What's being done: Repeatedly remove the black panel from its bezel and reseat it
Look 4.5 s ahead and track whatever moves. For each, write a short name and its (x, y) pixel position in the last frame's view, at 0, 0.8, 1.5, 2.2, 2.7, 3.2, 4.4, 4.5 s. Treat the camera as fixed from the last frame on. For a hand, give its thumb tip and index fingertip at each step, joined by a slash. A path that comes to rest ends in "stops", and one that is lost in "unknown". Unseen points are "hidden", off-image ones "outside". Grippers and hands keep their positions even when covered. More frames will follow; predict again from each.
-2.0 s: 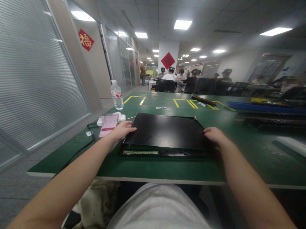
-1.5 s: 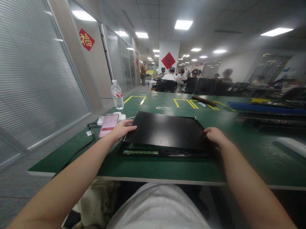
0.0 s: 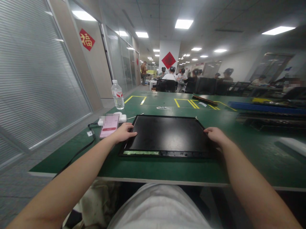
left hand: (138, 134)/(136, 129) (136, 148)/(143, 131) (135, 149)/(146, 134) (131, 131)/(137, 127) (127, 133)/(137, 131) (128, 134)/(134, 132) (129, 133)/(136, 131) (130, 133)/(136, 131)

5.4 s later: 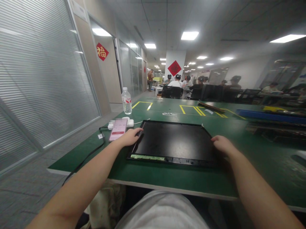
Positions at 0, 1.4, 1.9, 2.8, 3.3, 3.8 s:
black rectangular panel: (175, 139) (173, 136) (174, 136) (174, 136) (174, 135) (174, 132)
left hand: (137, 138)/(143, 131) (141, 131)/(139, 125) (143, 129)/(141, 125) (143, 131)/(144, 123) (143, 131)/(144, 123) (142, 128)/(144, 119)
right hand: (216, 145)/(210, 142) (215, 144)/(209, 141) (215, 144)/(209, 142) (214, 144)/(209, 142) (212, 142)/(209, 140) (212, 131)/(208, 133)

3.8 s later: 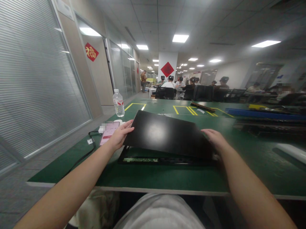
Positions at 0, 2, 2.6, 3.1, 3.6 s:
black rectangular panel: (167, 133) hidden (217, 132) (217, 130) (216, 129)
left hand: (136, 130)/(137, 121) (142, 146)/(142, 136) (142, 146)/(143, 138) stops

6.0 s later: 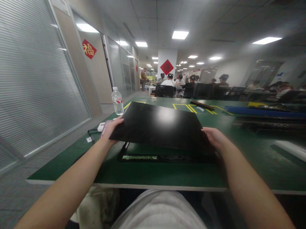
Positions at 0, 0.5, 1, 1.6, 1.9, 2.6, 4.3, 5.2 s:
black rectangular panel: (160, 124) (159, 125) (160, 128) (162, 131) (163, 131) (165, 133) stops
left hand: (126, 120)/(130, 113) (126, 121)/(130, 114) (128, 122)/(131, 119) (134, 126)/(135, 122) (136, 128)/(138, 124) (136, 130)/(138, 126) (139, 132)/(139, 126) (138, 132)/(138, 126)
right hand: (200, 131)/(196, 130) (201, 131)/(198, 128) (202, 131)/(199, 129) (203, 132)/(201, 130) (204, 132)/(202, 130) (204, 133)/(202, 132) stops

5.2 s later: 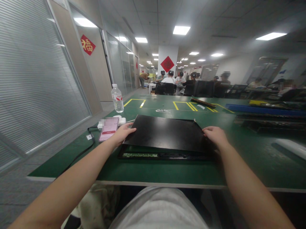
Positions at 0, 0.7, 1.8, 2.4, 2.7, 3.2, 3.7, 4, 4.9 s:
left hand: (138, 130)/(138, 124) (138, 130)/(137, 123) (138, 131)/(139, 124) (138, 131)/(138, 126) (138, 132)/(138, 131) (138, 134)/(136, 131) (138, 135)/(136, 131) (138, 135)/(136, 131) (138, 144)/(140, 133)
right hand: (205, 132)/(202, 131) (206, 132)/(203, 131) (206, 139)/(201, 135) stops

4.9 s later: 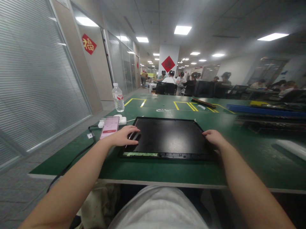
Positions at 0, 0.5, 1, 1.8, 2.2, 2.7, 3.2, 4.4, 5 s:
left hand: (139, 143)/(140, 133) (133, 151)/(140, 134) (133, 151)/(143, 133) (134, 150)/(143, 135) (133, 133)/(137, 128) (129, 135)/(137, 130) (129, 137)/(130, 135) (129, 135)/(132, 135) (130, 136)/(129, 134)

